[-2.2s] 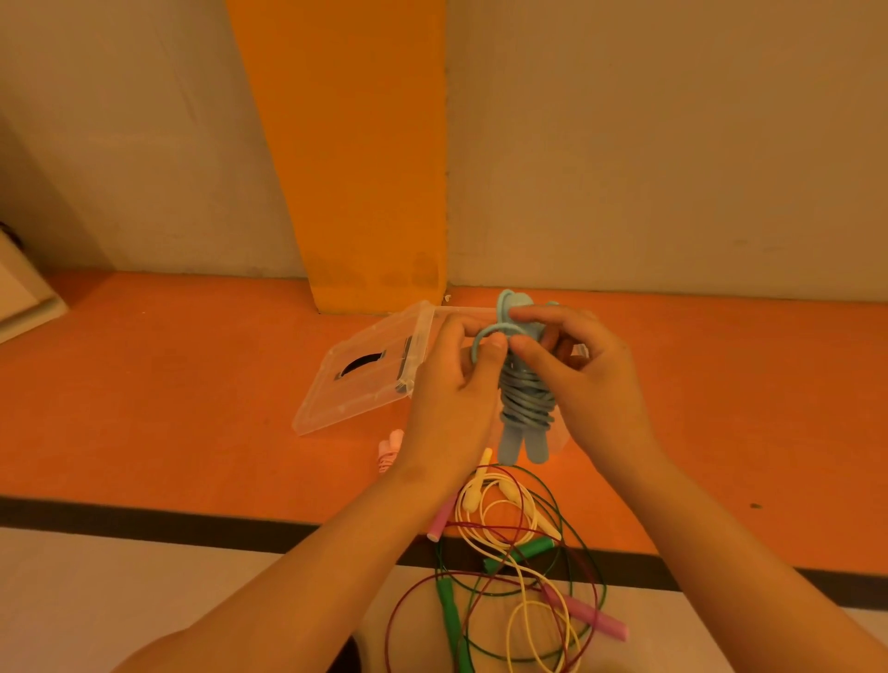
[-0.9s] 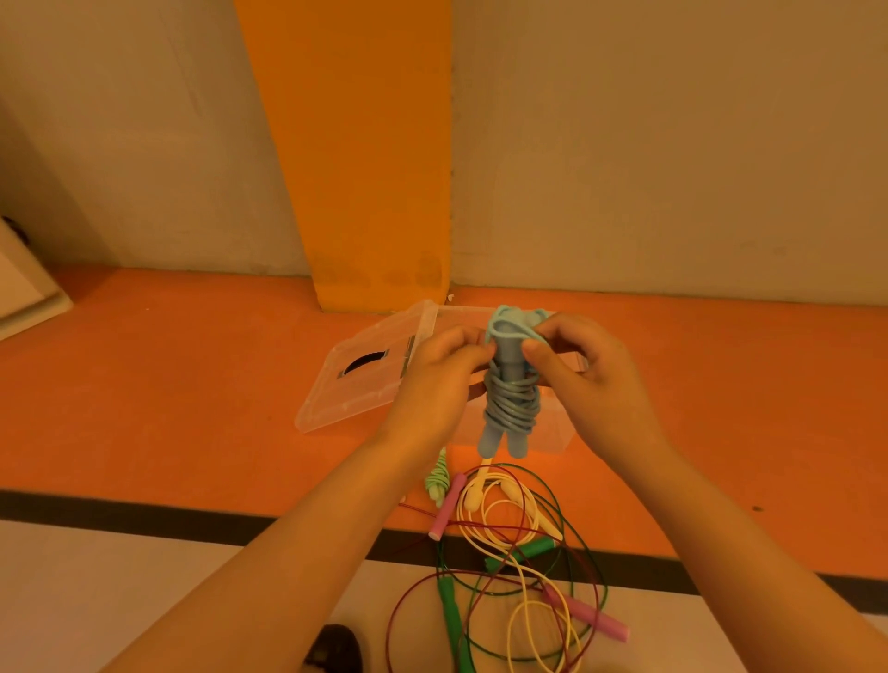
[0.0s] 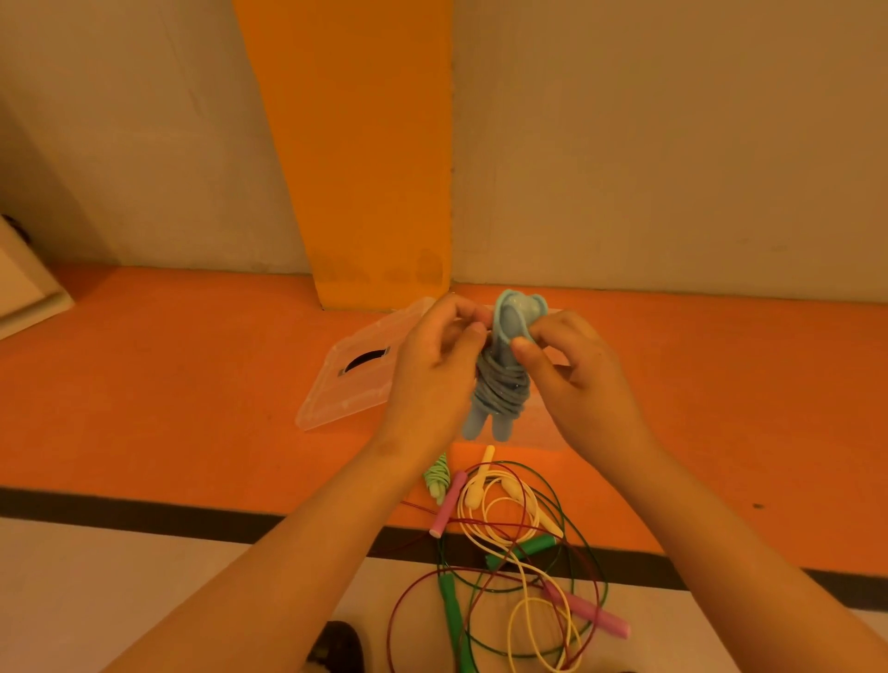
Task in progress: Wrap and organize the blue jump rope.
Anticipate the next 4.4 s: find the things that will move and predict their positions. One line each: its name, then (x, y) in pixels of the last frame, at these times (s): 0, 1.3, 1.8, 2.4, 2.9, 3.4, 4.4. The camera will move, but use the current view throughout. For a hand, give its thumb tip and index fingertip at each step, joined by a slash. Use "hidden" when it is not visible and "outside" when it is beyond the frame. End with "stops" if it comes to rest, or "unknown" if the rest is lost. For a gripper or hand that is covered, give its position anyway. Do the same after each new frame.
blue jump rope: (504, 368) (507, 386) (529, 373) (528, 381) (532, 406) (529, 378) (537, 375)
left hand: (483, 325)/(492, 329) (472, 343)/(477, 328) (495, 339)/(500, 333) (493, 346)/(503, 351) (517, 340)/(515, 358) (500, 330)/(530, 343) (509, 330)/(511, 336)
right hand: (513, 337)/(516, 359) (502, 344)/(519, 362) (529, 328)/(526, 354) (512, 348)/(536, 383) (508, 334)/(554, 368) (525, 322)/(532, 294) (515, 326)/(518, 304)

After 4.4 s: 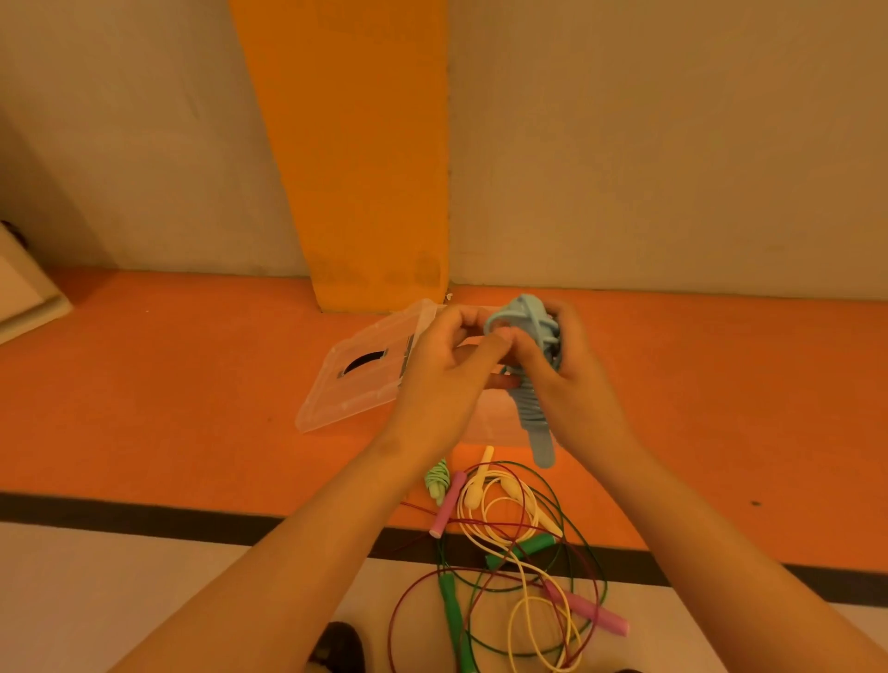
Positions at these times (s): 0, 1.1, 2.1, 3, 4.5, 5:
left hand: (503, 331)/(506, 336) (491, 322)/(482, 344) (490, 319)/(497, 330) (501, 332)/(487, 363) (517, 377)/(504, 340) (489, 345)/(489, 349)
right hand: (509, 327)/(513, 305) (550, 303)/(540, 302) (505, 328)/(518, 308) (508, 327)/(516, 328) (529, 312)/(516, 327) (534, 307)/(513, 329)

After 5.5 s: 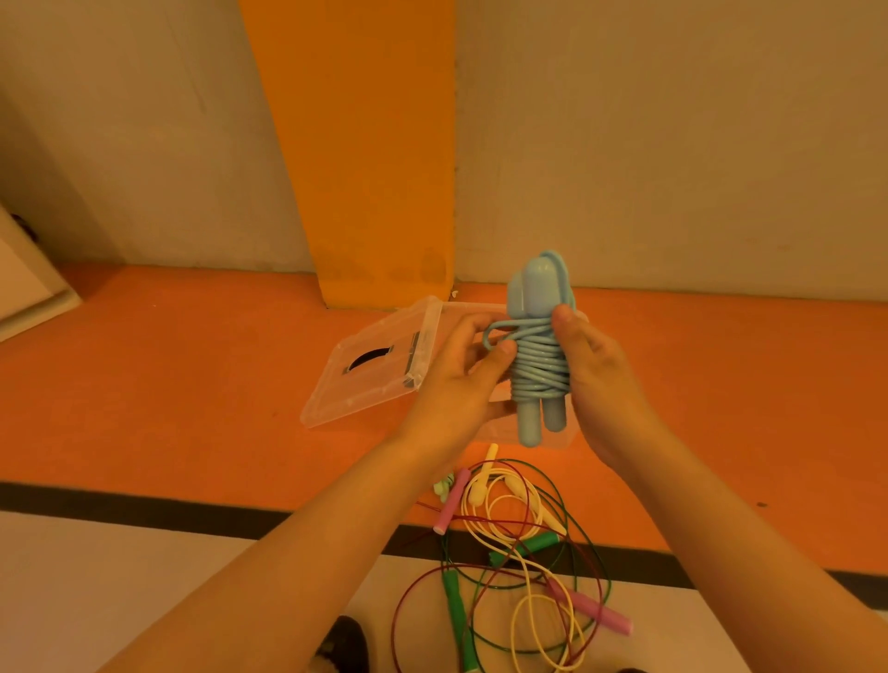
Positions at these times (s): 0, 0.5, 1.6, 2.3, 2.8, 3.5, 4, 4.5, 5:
blue jump rope: (538, 351) (516, 347) (517, 354) (521, 384) (511, 384) (505, 392) (514, 398) (502, 370) (506, 378)
left hand: (513, 342)/(520, 326) (500, 335)/(508, 321) (510, 353)/(504, 310) (491, 361)/(505, 346) (486, 351)/(493, 352) (493, 361)/(491, 352) (504, 372)/(515, 340) (503, 355)/(523, 316) (515, 367)/(532, 341)
right hand: (554, 313)/(522, 326) (540, 322)/(565, 263) (545, 325)/(543, 314) (534, 337)/(515, 323) (527, 346)/(512, 337) (509, 359)/(509, 351) (518, 351)/(514, 358) (521, 344)/(513, 345) (530, 341)/(505, 357)

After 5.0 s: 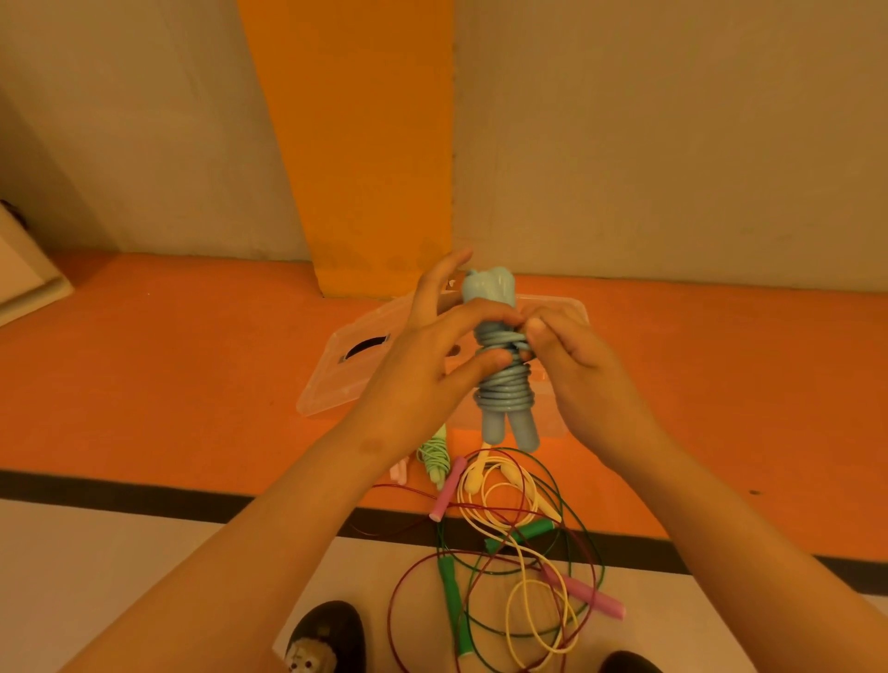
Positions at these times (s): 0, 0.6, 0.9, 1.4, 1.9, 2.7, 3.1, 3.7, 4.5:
blue jump rope: (502, 364) (504, 369) (494, 371) (496, 380) (492, 382) (471, 363) (471, 353) (463, 338) (449, 327)
left hand: (511, 352)/(529, 326) (511, 337)/(520, 328) (487, 337)/(495, 333) (497, 332)/(502, 335) (488, 320)/(497, 332) (481, 307)/(481, 283) (503, 314)/(490, 292) (484, 299)/(459, 263) (467, 291)/(460, 290)
right hand: (527, 327)/(502, 343) (516, 321)/(506, 346) (496, 352)/(501, 336) (507, 338)/(499, 325) (501, 327)/(491, 323) (476, 360)/(491, 348) (506, 323)/(506, 328) (481, 358)/(500, 363) (481, 323)/(484, 348)

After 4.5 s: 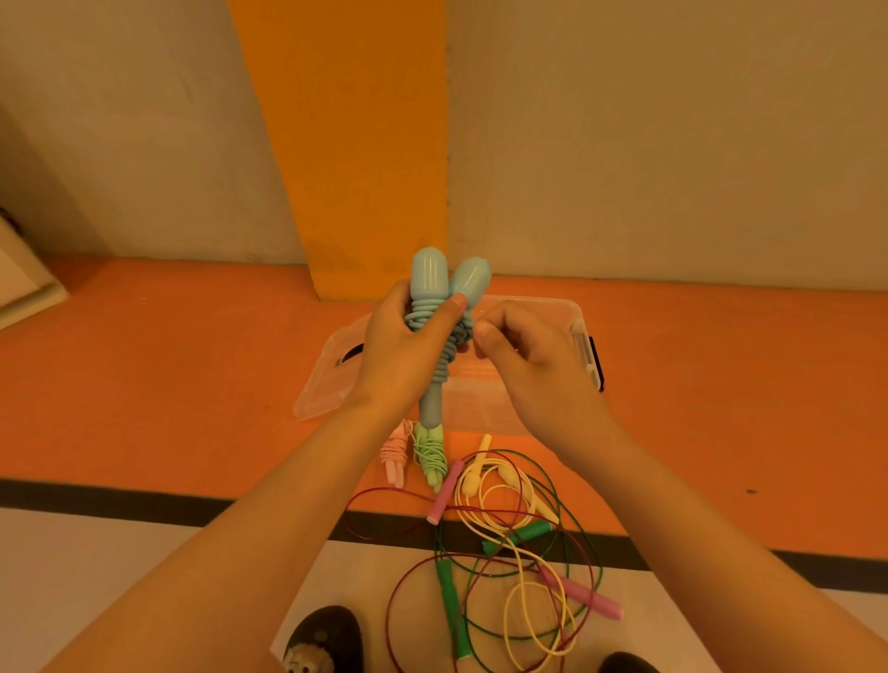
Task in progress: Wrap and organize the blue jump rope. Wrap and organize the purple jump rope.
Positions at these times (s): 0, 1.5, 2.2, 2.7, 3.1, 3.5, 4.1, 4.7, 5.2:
blue jump rope: (441, 330) (461, 352) (447, 379) (442, 433) (422, 442) (412, 438) (397, 440) (405, 452) (405, 452)
purple jump rope with pink handles: (491, 552) (491, 552) (491, 552) (491, 552) (491, 552) (491, 552) (491, 552) (452, 506) (459, 480)
left hand: (459, 294)/(452, 293) (469, 315)/(482, 313) (457, 382)/(448, 368) (454, 431)/(428, 433) (411, 447)/(406, 442) (402, 433)/(402, 435) (432, 468)/(423, 463) (442, 523)/(433, 504) (448, 496)/(440, 485)
right hand: (473, 326)/(475, 351) (493, 344)/(493, 325) (456, 385)/(461, 364) (445, 439)/(451, 443) (443, 461)/(441, 442) (437, 455)/(434, 438) (464, 486)/(459, 475) (467, 517)/(464, 502) (475, 482)/(470, 483)

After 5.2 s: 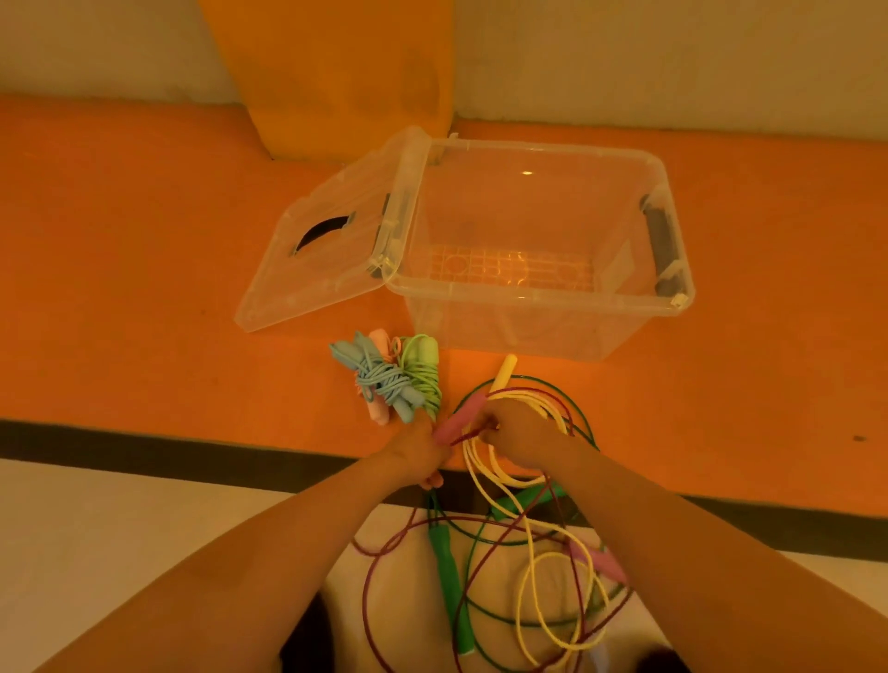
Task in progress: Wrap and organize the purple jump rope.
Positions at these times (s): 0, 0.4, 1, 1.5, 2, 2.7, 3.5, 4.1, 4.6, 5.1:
purple jump rope with pink handles: (462, 437) (476, 364) hidden hidden hidden hidden hidden hidden hidden hidden
yellow jump rope: (522, 458) (522, 458) (522, 458) (522, 458) (522, 458) (522, 458) (522, 458) (522, 458) (522, 458) (493, 447)
left hand: (447, 449)/(435, 434) (436, 368)/(434, 363) unknown
right hand: (485, 431)/(478, 429) (498, 353)/(505, 371) unknown

